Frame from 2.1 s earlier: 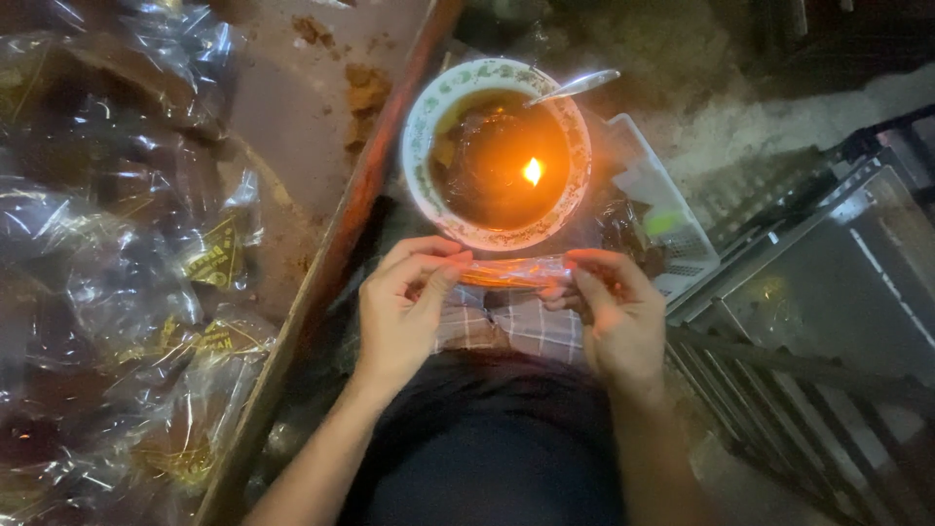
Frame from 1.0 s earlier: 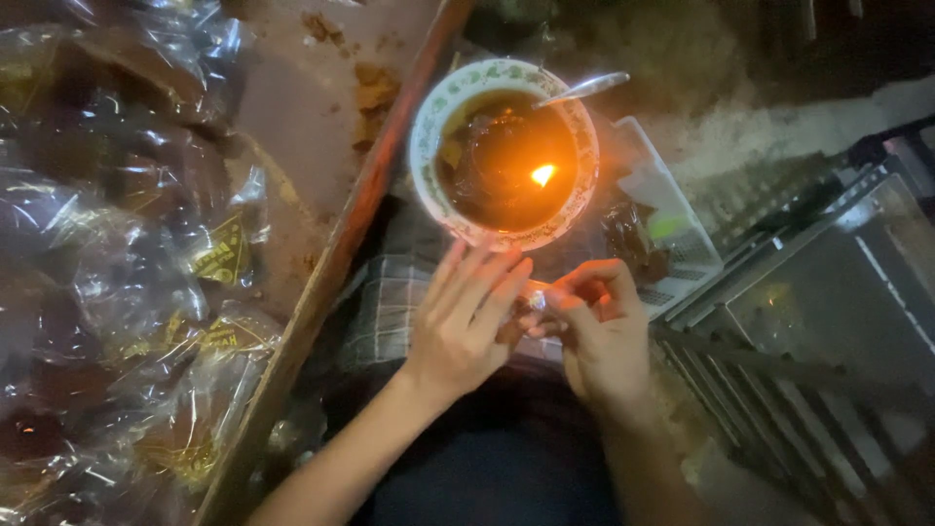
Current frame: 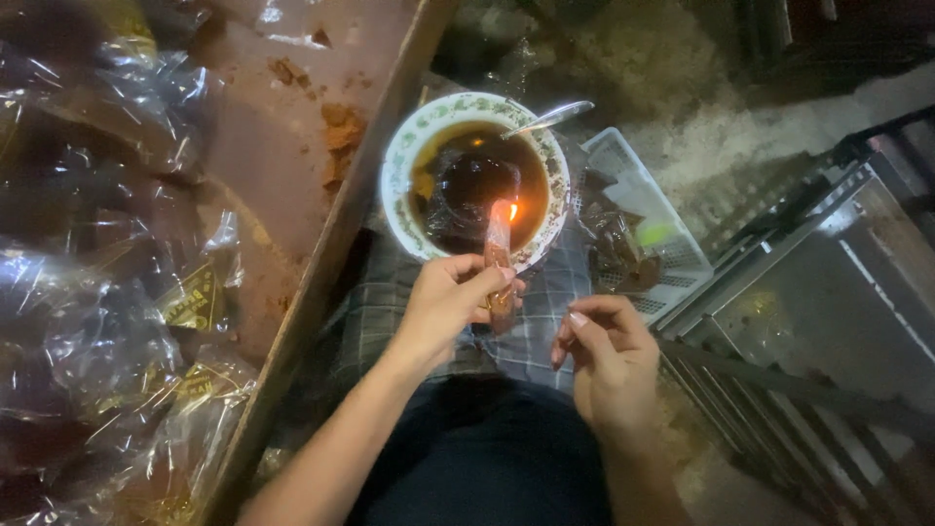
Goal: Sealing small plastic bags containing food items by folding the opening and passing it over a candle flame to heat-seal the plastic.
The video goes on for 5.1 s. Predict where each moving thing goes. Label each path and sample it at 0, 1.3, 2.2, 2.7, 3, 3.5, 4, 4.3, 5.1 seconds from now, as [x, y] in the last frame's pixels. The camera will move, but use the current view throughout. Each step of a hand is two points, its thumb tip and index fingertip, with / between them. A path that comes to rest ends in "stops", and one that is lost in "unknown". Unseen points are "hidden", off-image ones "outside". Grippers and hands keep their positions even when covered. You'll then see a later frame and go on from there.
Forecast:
small clear bag of brown food with gold label: [500, 270] [535, 415] hidden hidden hidden hidden hidden hidden hidden
small clear bag of brown food with gold label: hidden hidden hidden [447, 344] [473, 407] [478, 367] [516, 396] [511, 406] [517, 371]
left hand: [510, 273]/[517, 276] [500, 384]/[564, 355] [3, 147]/outside [393, 322]/[405, 288] [465, 372]/[501, 358] [451, 363]/[465, 310] [504, 390]/[508, 372] [493, 369]/[489, 373] [488, 373]/[482, 371]
right hand: [575, 319]/[574, 312] [527, 370]/[535, 347] [594, 326]/[605, 317] [494, 385]/[515, 309] [519, 393]/[479, 407] [549, 399]/[529, 403] [571, 339]/[560, 339] [521, 380]/[530, 364] [542, 366]/[553, 327]

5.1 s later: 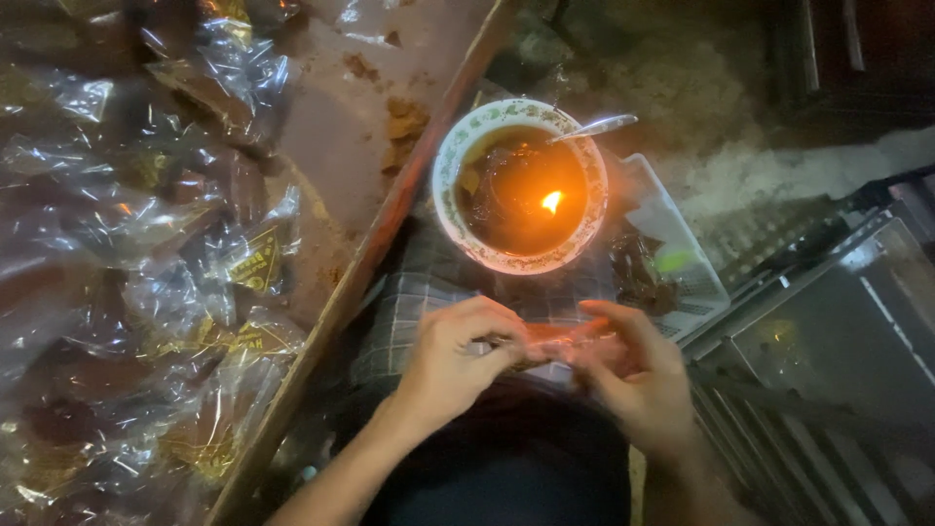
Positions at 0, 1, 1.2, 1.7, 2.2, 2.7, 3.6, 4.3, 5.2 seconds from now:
small clear bag of brown food with gold label: [555, 348] [533, 321] [525, 317] [543, 320] [530, 260] [533, 262] [541, 355] [566, 359] hidden
left hand: [529, 346]/[524, 343] [496, 310]/[504, 313] [497, 298]/[498, 296] [549, 325]/[543, 299] [560, 252]/[564, 273] [565, 253]/[570, 268] [579, 370]/[569, 376] [550, 369]/[588, 335] outside
right hand: [578, 348]/[592, 311] [568, 338]/[580, 352] [582, 333]/[592, 359] [581, 330]/[603, 336] [681, 328]/[688, 346] [651, 326]/[663, 352] [564, 341]/[569, 341] [556, 366]/[570, 311] [671, 337]/[670, 330]

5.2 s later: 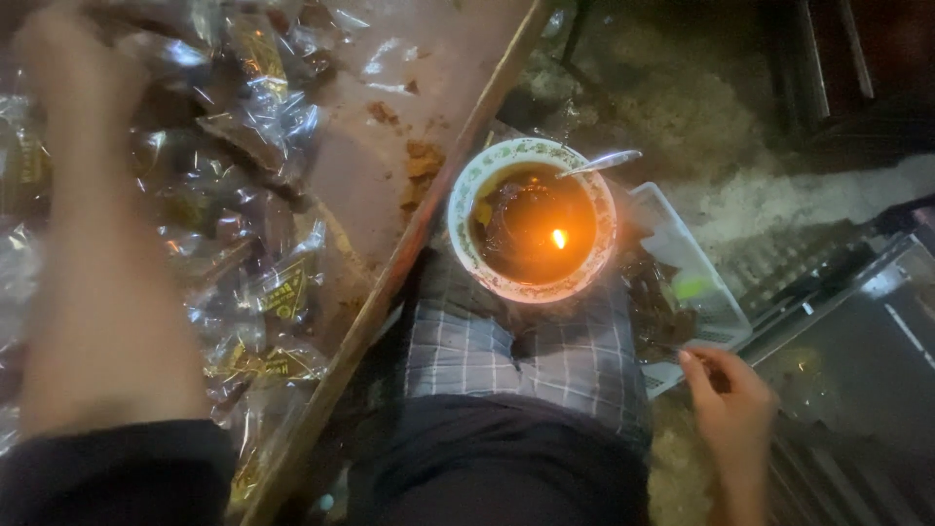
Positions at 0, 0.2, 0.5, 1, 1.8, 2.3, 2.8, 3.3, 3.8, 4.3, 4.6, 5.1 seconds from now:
small clear bag of brown food with gold label: hidden hidden hidden [559, 391] [594, 416] [577, 356] [561, 327] [544, 329] [562, 330] [561, 303] [558, 297] [570, 341]
left hand: [152, 48]/[112, 23] [163, 27]/outside [206, 25]/[172, 4] [561, 377]/[555, 369] [575, 415]/[589, 402] [564, 366]/[552, 357] [546, 340]/[534, 335] [519, 311]/[507, 314] [574, 341]/[572, 312] [570, 272]/[583, 285] [571, 258]/[583, 276] [588, 305]/[587, 328]
right hand: [686, 360]/[685, 354] [672, 351]/[677, 340] [643, 351]/[649, 334] [570, 394]/[595, 322] [658, 393]/[656, 393] [605, 361]/[624, 320] [606, 345]/[601, 330] [590, 346]/[601, 370] [635, 340]/[652, 358] [628, 337]/[636, 349] [621, 336]/[630, 356] [598, 321]/[602, 320]

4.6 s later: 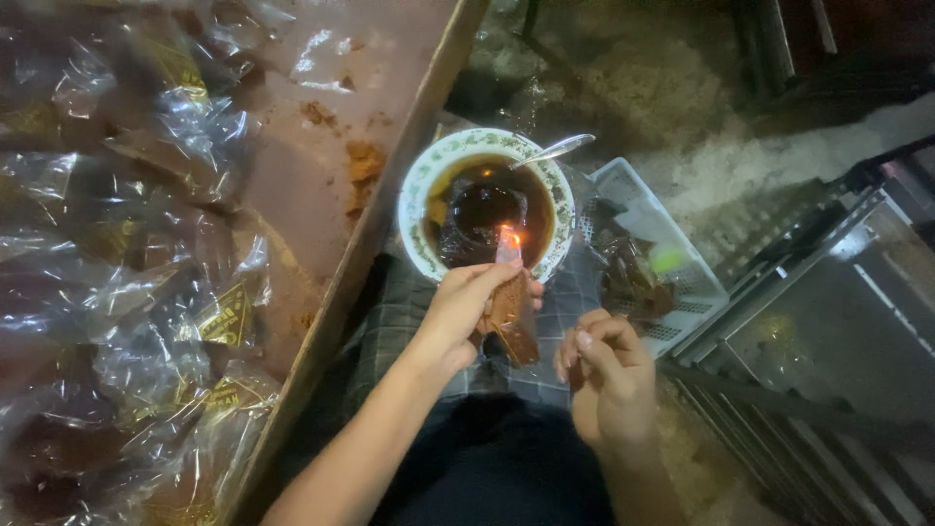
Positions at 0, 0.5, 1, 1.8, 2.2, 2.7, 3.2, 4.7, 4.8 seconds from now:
small clear bag of brown food with gold label: [511, 302] [527, 347] [518, 363] [512, 369] [577, 403] hidden hidden hidden hidden
small clear bag of brown food with gold label: hidden hidden hidden hidden hidden hidden hidden [506, 379] [491, 365]
left hand: [522, 261]/[536, 278] [543, 309]/[543, 332] [535, 385]/[517, 329] [497, 394]/[520, 322] [503, 378]/[524, 332] [105, 292]/[108, 298] [199, 302]/[212, 311] [507, 399]/[488, 343] [497, 387]/[472, 333]
right hand: [578, 338]/[587, 359] [555, 324]/[559, 322] [539, 355]/[545, 364] [540, 373]/[555, 348] [568, 390]/[567, 376] [621, 342]/[628, 337] [504, 382]/[516, 351] [562, 340]/[568, 354] [540, 374]/[563, 356]

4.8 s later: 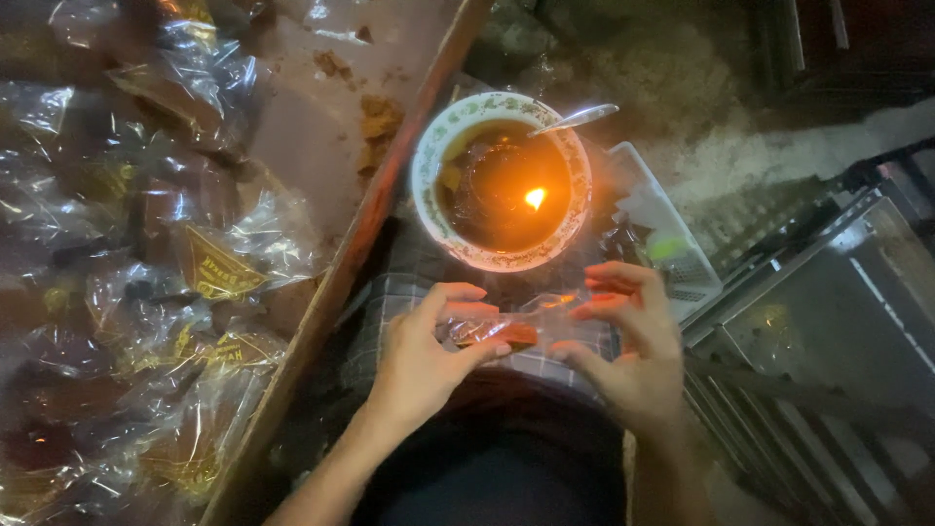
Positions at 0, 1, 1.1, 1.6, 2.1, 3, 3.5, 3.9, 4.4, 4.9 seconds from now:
small clear bag of brown food with gold label: [504, 330] [495, 315] [502, 317] [511, 321] [503, 318] [480, 321] [502, 341] [537, 300] [516, 276] [548, 324]
left hand: [510, 352]/[485, 297] [469, 302]/[481, 307] [475, 311]/[491, 314] [483, 331]/[480, 315] [477, 320]/[473, 308] [444, 295]/[424, 260] [480, 335]/[493, 295] [553, 314]/[552, 289] [536, 253]/[547, 279] [553, 334]/[562, 336]
right hand: [559, 337]/[582, 321] [550, 340]/[591, 263] [537, 335]/[577, 259] [568, 308]/[557, 312] [544, 315]/[554, 326] [526, 324]/[549, 341] [522, 334]/[541, 331] [593, 338]/[614, 330] [603, 345]/[609, 337] [558, 312]/[559, 297]

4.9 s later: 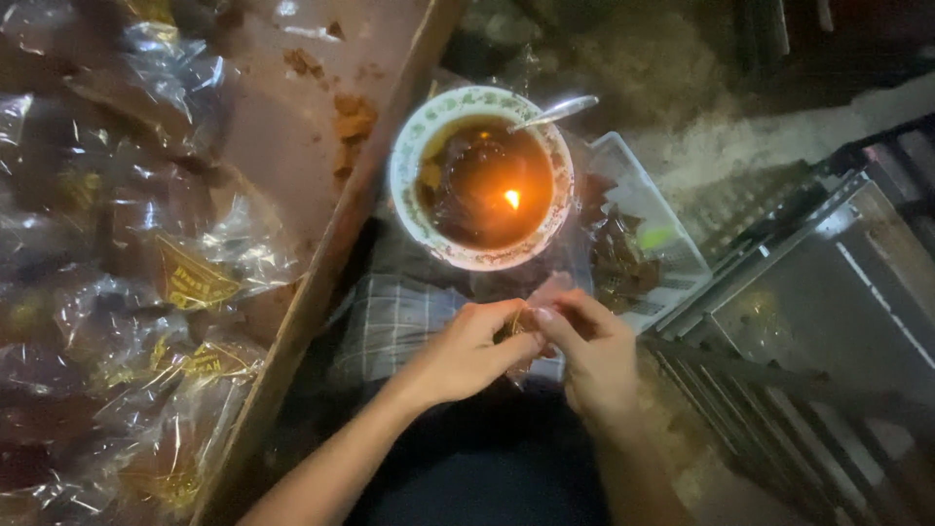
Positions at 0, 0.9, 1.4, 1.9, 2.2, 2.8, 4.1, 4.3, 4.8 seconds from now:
small clear bag of brown food with gold label: [529, 324] [542, 377] hidden hidden hidden hidden hidden hidden hidden
small clear bag of brown food with gold label: [207, 269] [207, 269] [207, 274] [420, 346] [494, 389] [492, 336] [483, 328] [476, 329] [468, 337]
left hand: [534, 335]/[543, 337] [511, 395]/[537, 322] [231, 272]/[156, 213] [403, 314]/[392, 319] [482, 377]/[493, 375] [464, 347]/[463, 346] [455, 339]/[442, 304] [442, 323]/[440, 308] [430, 312]/[420, 317]
right hand: [539, 312]/[540, 297] [543, 351]/[544, 343] [664, 306]/[671, 301] [483, 376]/[532, 261] [520, 322]/[524, 323] [547, 333]/[575, 294] [558, 321]/[558, 303] [532, 324]/[531, 321] [523, 333]/[539, 348]

